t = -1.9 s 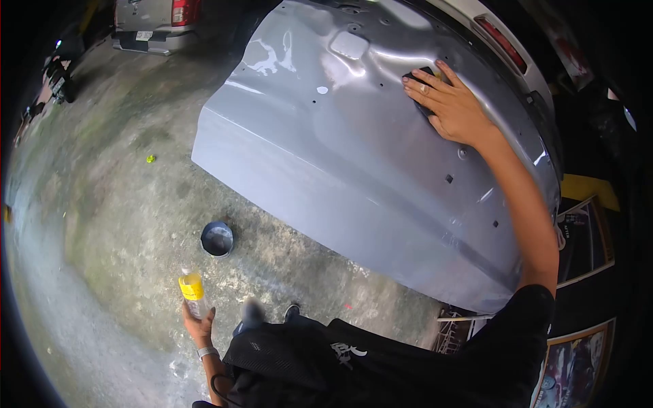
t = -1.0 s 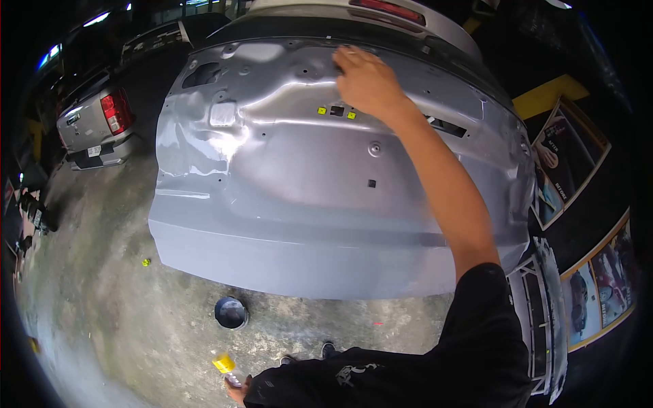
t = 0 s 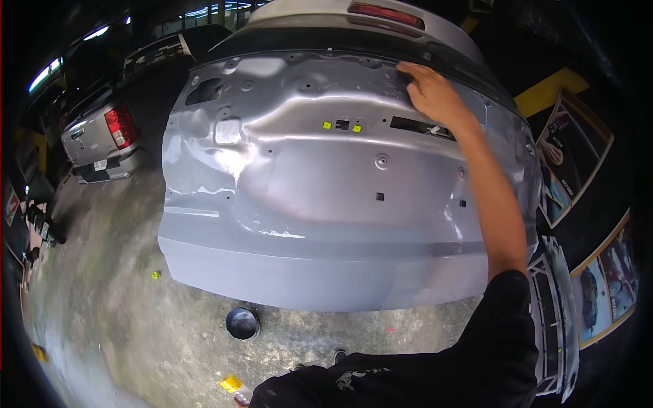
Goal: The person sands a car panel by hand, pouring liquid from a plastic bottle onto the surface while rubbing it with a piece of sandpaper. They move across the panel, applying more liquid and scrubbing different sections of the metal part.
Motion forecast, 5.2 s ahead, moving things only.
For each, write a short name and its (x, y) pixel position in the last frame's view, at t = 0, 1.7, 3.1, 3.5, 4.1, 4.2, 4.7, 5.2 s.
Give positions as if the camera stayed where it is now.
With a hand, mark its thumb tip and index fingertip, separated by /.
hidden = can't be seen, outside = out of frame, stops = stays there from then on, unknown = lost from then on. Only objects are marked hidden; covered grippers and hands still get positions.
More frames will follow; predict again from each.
clear plastic bottle with yellow label: (234, 389) (419, 41) (386, 30) (365, 28) (340, 28) (367, 26) (462, 43) (511, 81)
black folded sandpaper: (407, 78) (477, 104) (351, 78) (381, 87) (415, 99) (366, 89) (471, 98) (504, 119)
left hand: (244, 382)/(222, 390) (382, 6)/outside outside unknown
right hand: (415, 82)/(402, 64) (486, 108)/(481, 108) (351, 82)/(348, 60) unknown

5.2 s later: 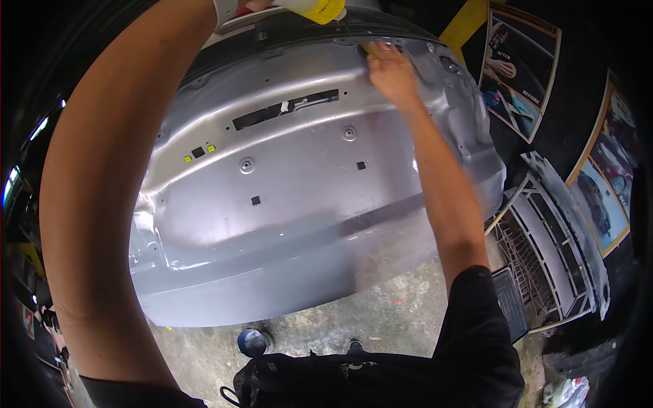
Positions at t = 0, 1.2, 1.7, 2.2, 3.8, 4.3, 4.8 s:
clear plastic bottle with yellow label: (309, 7) (240, 37) (231, 47) (215, 55) (221, 67) (220, 73) (219, 79)
black folded sandpaper: (377, 50) (365, 76) (216, 111) (330, 94) (267, 95) (252, 111) (239, 126)
left hand: outside (184, 52)/(207, 12) (171, 68)/(192, 17) (161, 83)/(172, 35) (164, 77)/(189, 36) unknown
right hand: (355, 57)/(349, 42) (361, 94)/(343, 77) (230, 133)/(209, 117) (333, 114)/(313, 92) (264, 118)/(246, 99) unknown

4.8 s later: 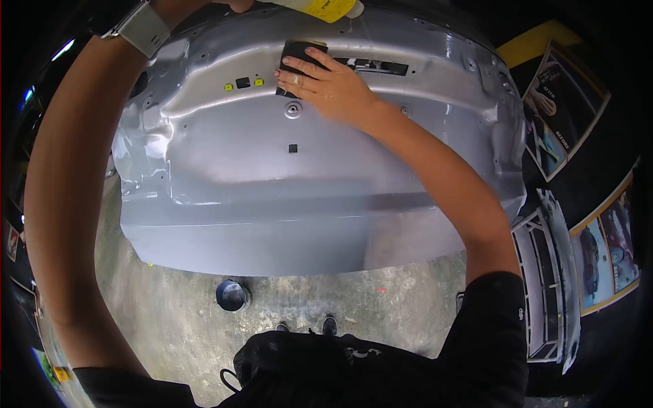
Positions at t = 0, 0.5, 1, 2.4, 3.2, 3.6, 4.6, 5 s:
clear plastic bottle with yellow label: (314, 6) (334, 2) (289, 14) (259, 38) (270, 35) (254, 46) (290, 67) (310, 54)
black folded sandpaper: (300, 67) (402, 92) (396, 85) (335, 132) (329, 109) (333, 106) (327, 171) (363, 162)
left hand: outside outside (222, 10)/outside (200, 36)/(227, 6) (212, 33)/(236, 1) (194, 44)/(220, 9) (228, 67)/(259, 27) (243, 47)/(278, 8)
right hand: (311, 93)/(286, 82) (390, 105)/(385, 81) (379, 101)/(374, 80) (325, 151)/(322, 126) (312, 130)/(303, 107) (315, 126)/(308, 104) (314, 194)/(312, 168) (351, 173)/(349, 149)

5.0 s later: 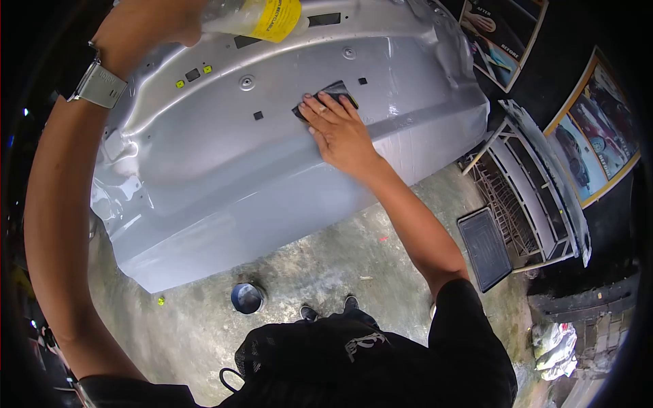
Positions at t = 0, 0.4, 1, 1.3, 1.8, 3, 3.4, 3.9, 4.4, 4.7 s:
clear plastic bottle with yellow label: (253, 16) (246, 15) (195, 40) (198, 52) (270, 45) (265, 102) (246, 146) (391, 82) (380, 67) (362, 79)
black folded sandpaper: (325, 104) (310, 107) (280, 88) (286, 102) (347, 123) (290, 166) (451, 116) (425, 116) (354, 168) (466, 135)
left hand: (192, 28)/outside (179, 29)/outside (135, 68)/(150, 15) (138, 85)/(149, 31) (219, 75)/(232, 12) (228, 155)/(229, 84) (215, 201)/(214, 125) (332, 80)/(378, 42) (322, 54)/(378, 26) (298, 70)/(357, 33)
right hand: (318, 118)/(309, 98) (306, 124)/(289, 108) (296, 105)/(270, 101) (301, 111)/(273, 116) (361, 144)/(340, 140) (289, 190)/(277, 171) (441, 120)/(437, 107) (415, 135)/(409, 116) (349, 189)/(344, 169) (453, 141)/(454, 124)

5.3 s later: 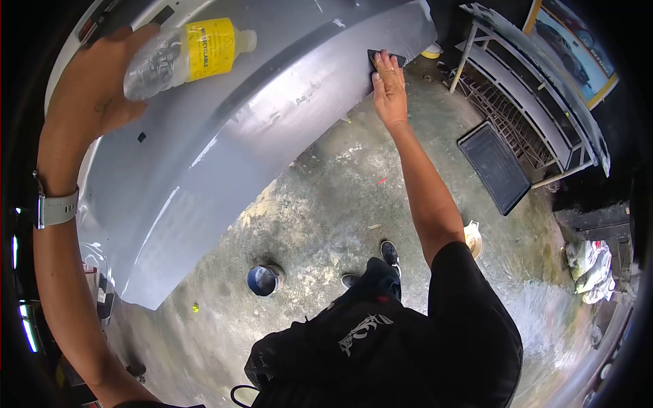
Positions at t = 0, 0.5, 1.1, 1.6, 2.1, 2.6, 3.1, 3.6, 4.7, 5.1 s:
clear plastic bottle with yellow label: (189, 56) (181, 50) (159, 47) (135, 28) (108, 29) (118, 52) (153, 311) (255, 338) (261, 320) hidden
black folded sandpaper: (385, 61) (353, 94) (334, 44) (244, 60) (295, 9) (213, 108) (206, 116) (241, 90) (251, 167) (258, 174)
left hand: (123, 96)/(153, 25) (115, 101)/(144, 28) (93, 107)/(117, 33) (72, 84)/(102, 14) unknown
right hand: (369, 75)/(366, 53) (342, 116)/(335, 94) (322, 67)/(312, 46) (242, 86)/(228, 73) (280, 27)/(271, 16) (216, 134)/(205, 117) (203, 147)/(194, 130) (241, 115)/(226, 96) (257, 183)/(236, 167) (263, 187)/(247, 166)

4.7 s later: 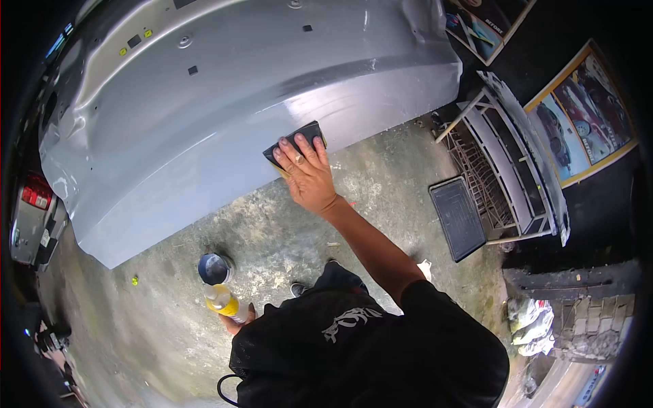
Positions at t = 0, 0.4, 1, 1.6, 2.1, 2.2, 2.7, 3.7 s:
clear plastic bottle with yellow label: (229, 305) hidden hidden (211, 317) stops
black folded sandpaper: (295, 147) (297, 156) (337, 122) (333, 96) (337, 86) (298, 90) (300, 86) (360, 71)
right hand: (292, 164)/(282, 141) (296, 169)/(291, 145) (319, 139)/(317, 115) (302, 113)/(304, 84) (313, 102)/(310, 78) (275, 113)/(270, 89) (276, 100)/(274, 82) (339, 77)/(338, 61)

